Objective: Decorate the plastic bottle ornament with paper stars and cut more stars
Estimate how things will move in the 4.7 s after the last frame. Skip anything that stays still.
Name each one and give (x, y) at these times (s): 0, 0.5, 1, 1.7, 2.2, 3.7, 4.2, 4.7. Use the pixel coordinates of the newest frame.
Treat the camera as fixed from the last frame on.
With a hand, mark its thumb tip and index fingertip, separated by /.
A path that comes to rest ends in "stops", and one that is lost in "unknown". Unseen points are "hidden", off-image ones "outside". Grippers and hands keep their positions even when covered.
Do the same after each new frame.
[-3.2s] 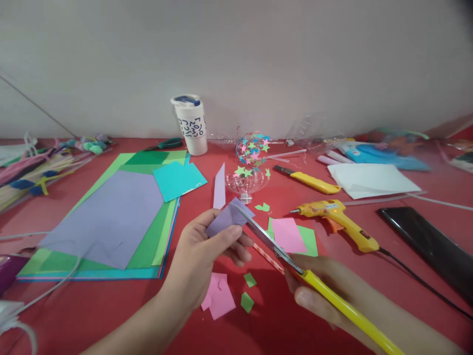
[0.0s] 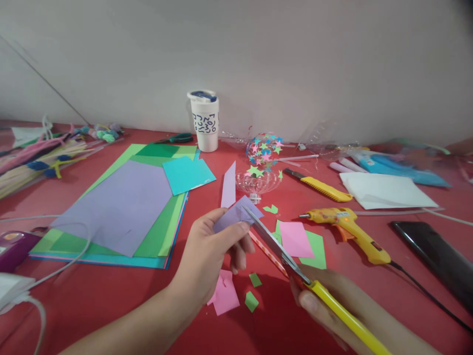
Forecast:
small purple paper piece: (238, 216) (238, 216) (238, 215) (243, 221) (247, 230) (263, 234) stops
left hand: (247, 223)/(243, 234) (247, 223)/(243, 235) (246, 223)/(243, 236) (242, 211)/(240, 217) (249, 218)/(245, 227) (257, 230)/(254, 242) stops

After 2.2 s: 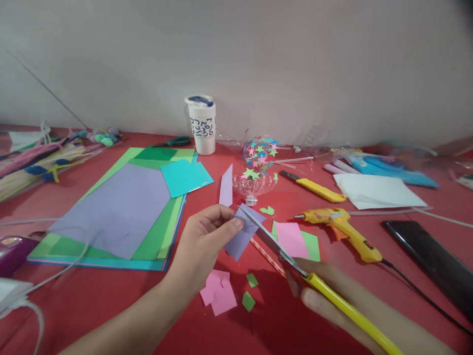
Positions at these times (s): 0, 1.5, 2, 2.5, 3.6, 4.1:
small purple paper piece: (243, 231) (258, 235) (258, 235) (257, 234) (232, 211) (231, 214)
left hand: (244, 219)/(241, 228) (253, 230)/(250, 242) (253, 230)/(249, 243) (251, 230)/(247, 243) (236, 215)/(235, 220) (241, 217)/(238, 223)

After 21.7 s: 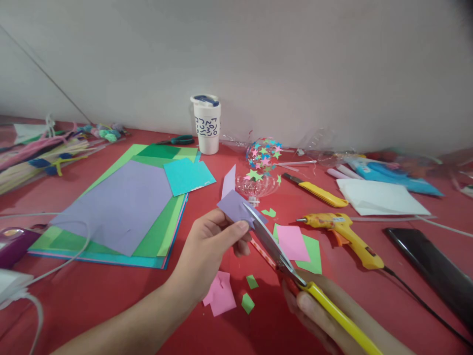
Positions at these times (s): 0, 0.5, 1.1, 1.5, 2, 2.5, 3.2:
small purple paper piece: (236, 209) (236, 209) (237, 204) (241, 199) (246, 201) (249, 205) (249, 209)
left hand: (248, 222)/(248, 228) (247, 222)/(247, 228) (244, 217)/(241, 228) (239, 216)/(238, 222) (236, 211)/(234, 219) (240, 215)/(234, 224) (239, 218)/(234, 224)
right hand: (293, 293)/(300, 320) (295, 293)/(305, 319) (292, 292)/(304, 312) (280, 288)/(301, 304) (293, 300)/(313, 311) (297, 304)/(309, 316) (304, 293)/(320, 314)

